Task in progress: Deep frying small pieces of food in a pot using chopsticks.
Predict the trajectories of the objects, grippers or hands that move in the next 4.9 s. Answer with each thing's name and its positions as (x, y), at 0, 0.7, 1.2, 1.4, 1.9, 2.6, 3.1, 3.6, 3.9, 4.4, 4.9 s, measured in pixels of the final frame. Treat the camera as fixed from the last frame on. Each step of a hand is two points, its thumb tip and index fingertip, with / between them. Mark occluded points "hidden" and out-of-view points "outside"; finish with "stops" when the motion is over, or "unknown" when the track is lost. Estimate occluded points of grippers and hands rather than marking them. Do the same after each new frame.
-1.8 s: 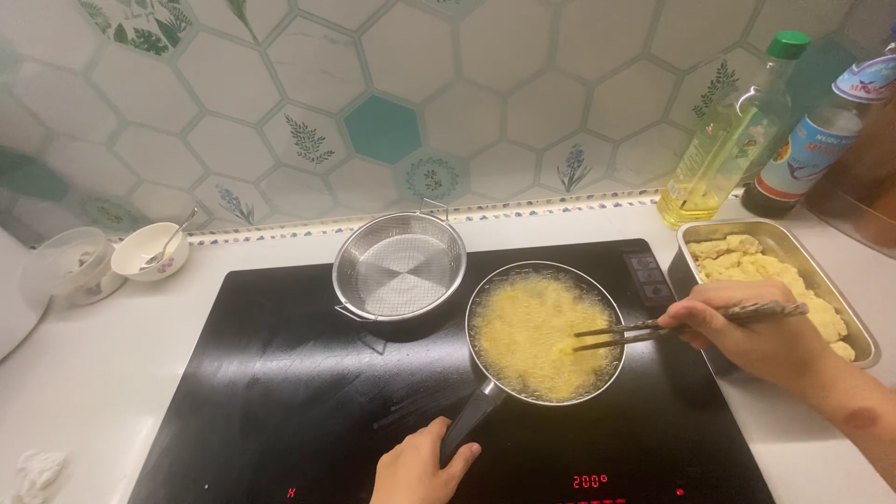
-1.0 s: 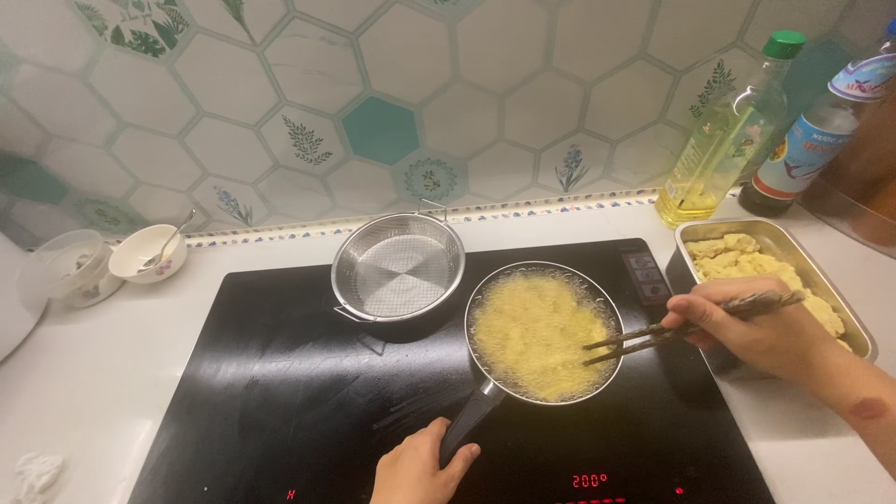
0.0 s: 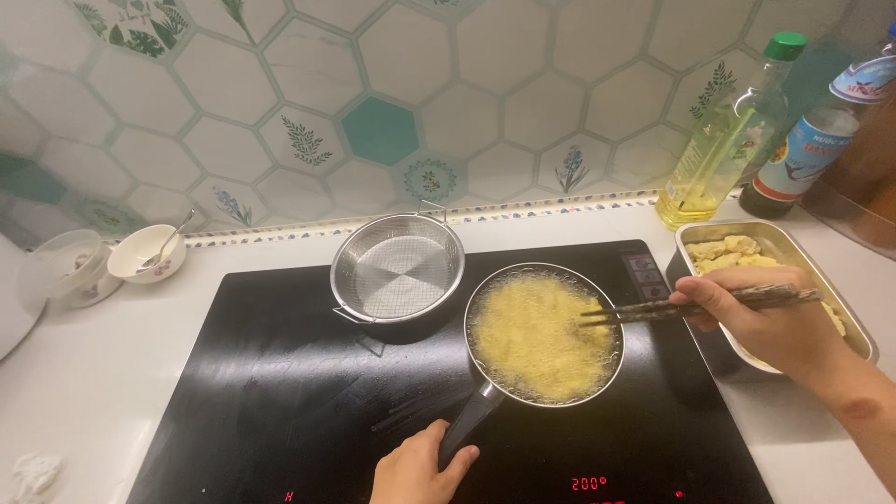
pair of dark patterned chopsticks: (696, 307) (655, 301) (673, 296) (691, 301) (677, 342) (670, 342) (688, 340) (666, 354) (692, 330) (676, 339) (686, 290)
right hand: (688, 287)/(681, 294) (654, 287)/(644, 288) (697, 270)/(677, 278) (691, 282)/(679, 288) (658, 340)/(662, 329) (675, 332)/(670, 332) (713, 318)/(695, 327) (643, 346)/(656, 341) (711, 302)/(692, 311) (650, 333)/(662, 325) (696, 253)/(680, 282)

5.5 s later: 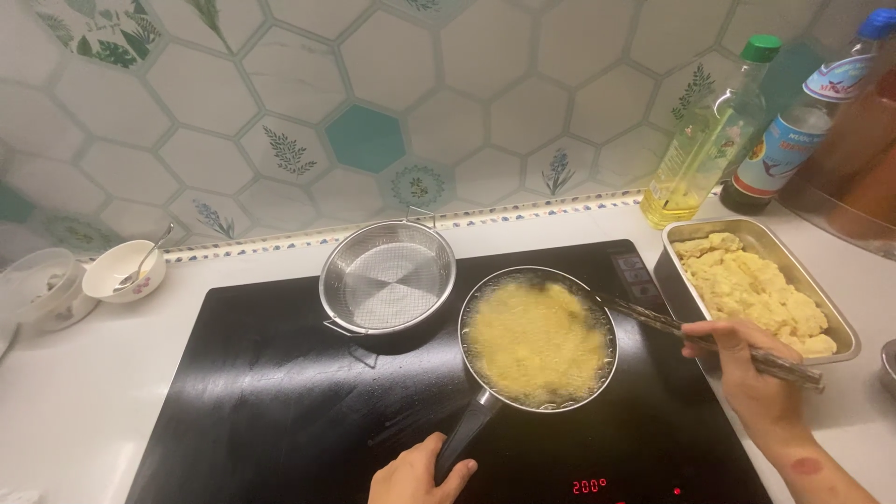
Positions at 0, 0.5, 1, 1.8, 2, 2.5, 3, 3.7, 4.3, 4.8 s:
pair of dark patterned chopsticks: (706, 339) (670, 358) (705, 316) (659, 334) (644, 328) (623, 327) (612, 333) (605, 325) (598, 310) (583, 340)
right hand: (716, 322)/(690, 330) (648, 369)/(643, 348) (737, 287)/(703, 306) (647, 330)/(647, 323) (638, 327)/(631, 322) (619, 326)/(610, 318) (606, 341)/(599, 325) (601, 325)/(590, 316) (592, 317)/(585, 301) (574, 346)/(566, 332)

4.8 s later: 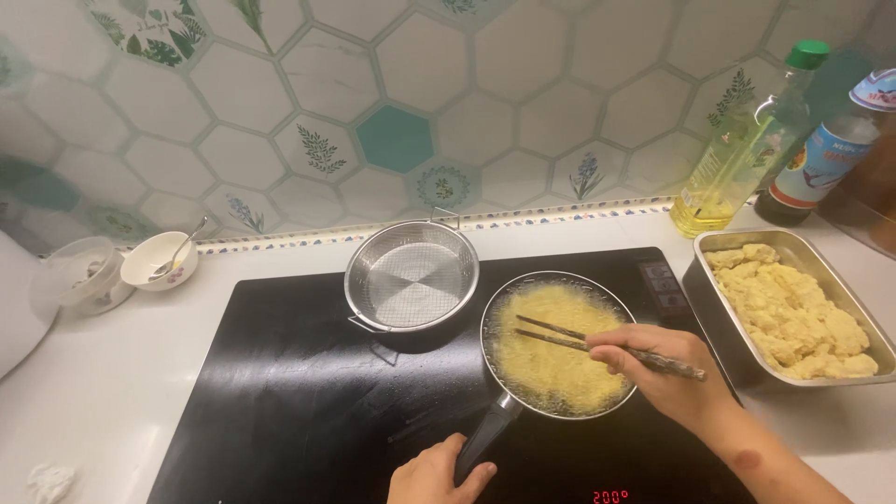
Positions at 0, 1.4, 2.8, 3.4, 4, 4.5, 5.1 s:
pair of dark patterned chopsticks: (609, 349) (665, 369) (692, 374) (714, 367) (714, 380) (663, 379) (682, 335)
left hand: (488, 470)/(464, 453) (488, 472)/(466, 463) (486, 474)/(465, 457) (487, 473)/(462, 453) (478, 472)/(459, 435) (484, 458)/(459, 455) (489, 460)/(468, 455)
right hand: (600, 354)/(592, 339) (651, 355)/(648, 356) (686, 358)/(675, 364) (723, 345)/(699, 352) (727, 367)/(706, 364) (657, 375)/(651, 367) (679, 328)/(667, 323)

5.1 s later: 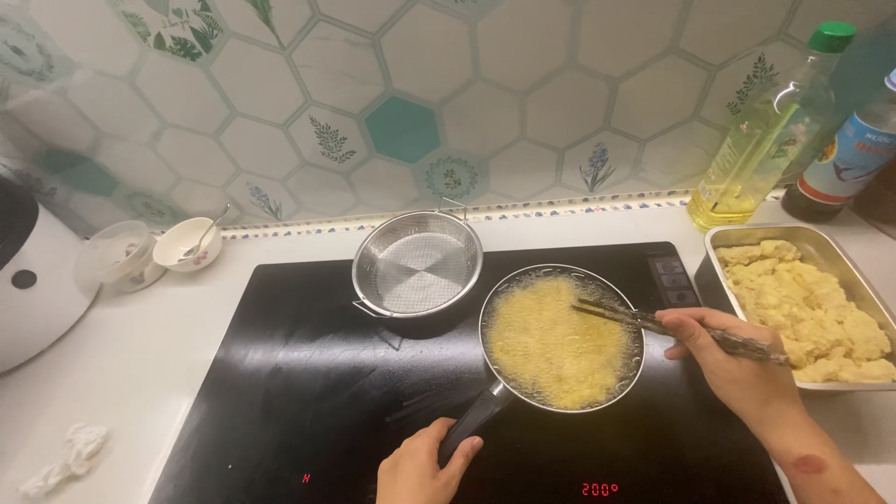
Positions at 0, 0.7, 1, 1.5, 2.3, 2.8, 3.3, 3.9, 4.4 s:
pair of dark patterned chopsticks: (678, 329) (634, 312) (622, 325) (594, 333) (648, 316) (656, 336) (688, 329) (706, 337) (687, 339)
right hand: (674, 322)/(664, 317) (631, 311)/(624, 302) (611, 318)/(607, 318) (581, 339)/(576, 328) (651, 306)/(635, 303) (651, 329)/(638, 324) (685, 314)/(674, 316) (704, 316)/(692, 320) (683, 333)/(670, 329)

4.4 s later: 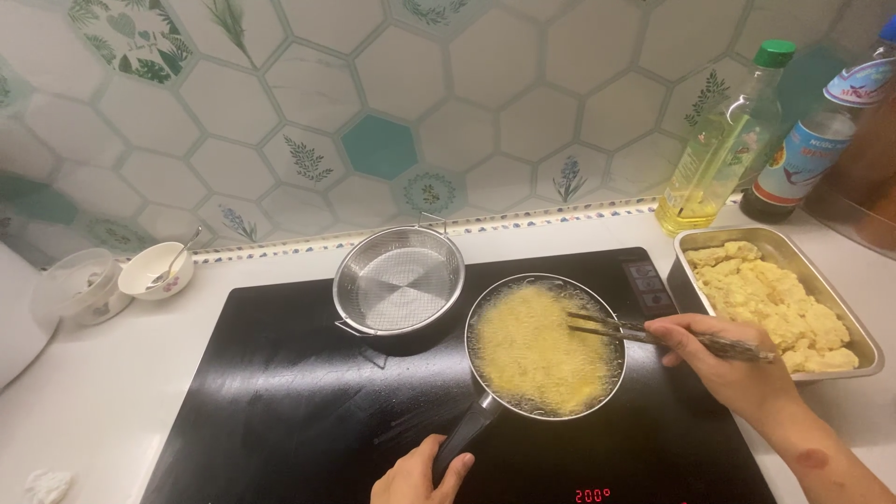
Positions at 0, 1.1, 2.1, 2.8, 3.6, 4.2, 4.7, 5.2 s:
pair of dark patterned chopsticks: (669, 337) (674, 381) (679, 368) (680, 371) (714, 338) (720, 329) (728, 356) (677, 355)
right hand: (665, 332)/(653, 329) (662, 387)/(653, 377) (668, 362)/(665, 360) (664, 366)/(662, 364) (744, 302)/(712, 324) (762, 285)/(710, 321) (749, 311)/(717, 339) (683, 325)/(667, 342)

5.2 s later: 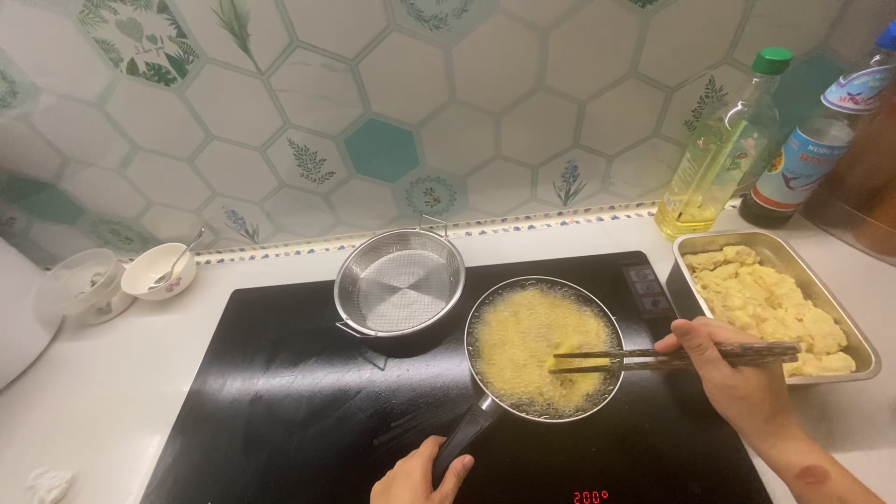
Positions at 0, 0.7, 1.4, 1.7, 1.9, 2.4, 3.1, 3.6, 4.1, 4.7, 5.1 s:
pair of dark patterned chopsticks: (675, 358) (693, 358) (688, 356) (675, 356) (697, 338) (648, 360) (632, 383) (628, 358) (628, 332) (637, 326) (645, 333)
right hand: (680, 329)/(665, 345) (689, 320)/(677, 348) (676, 324)/(674, 346) (660, 324)/(655, 342) (702, 304)/(685, 314) (644, 349)/(633, 350) (623, 377)/(612, 376) (621, 356)/(609, 350) (626, 326)/(615, 322) (635, 319)/(625, 317) (631, 329)/(627, 326)

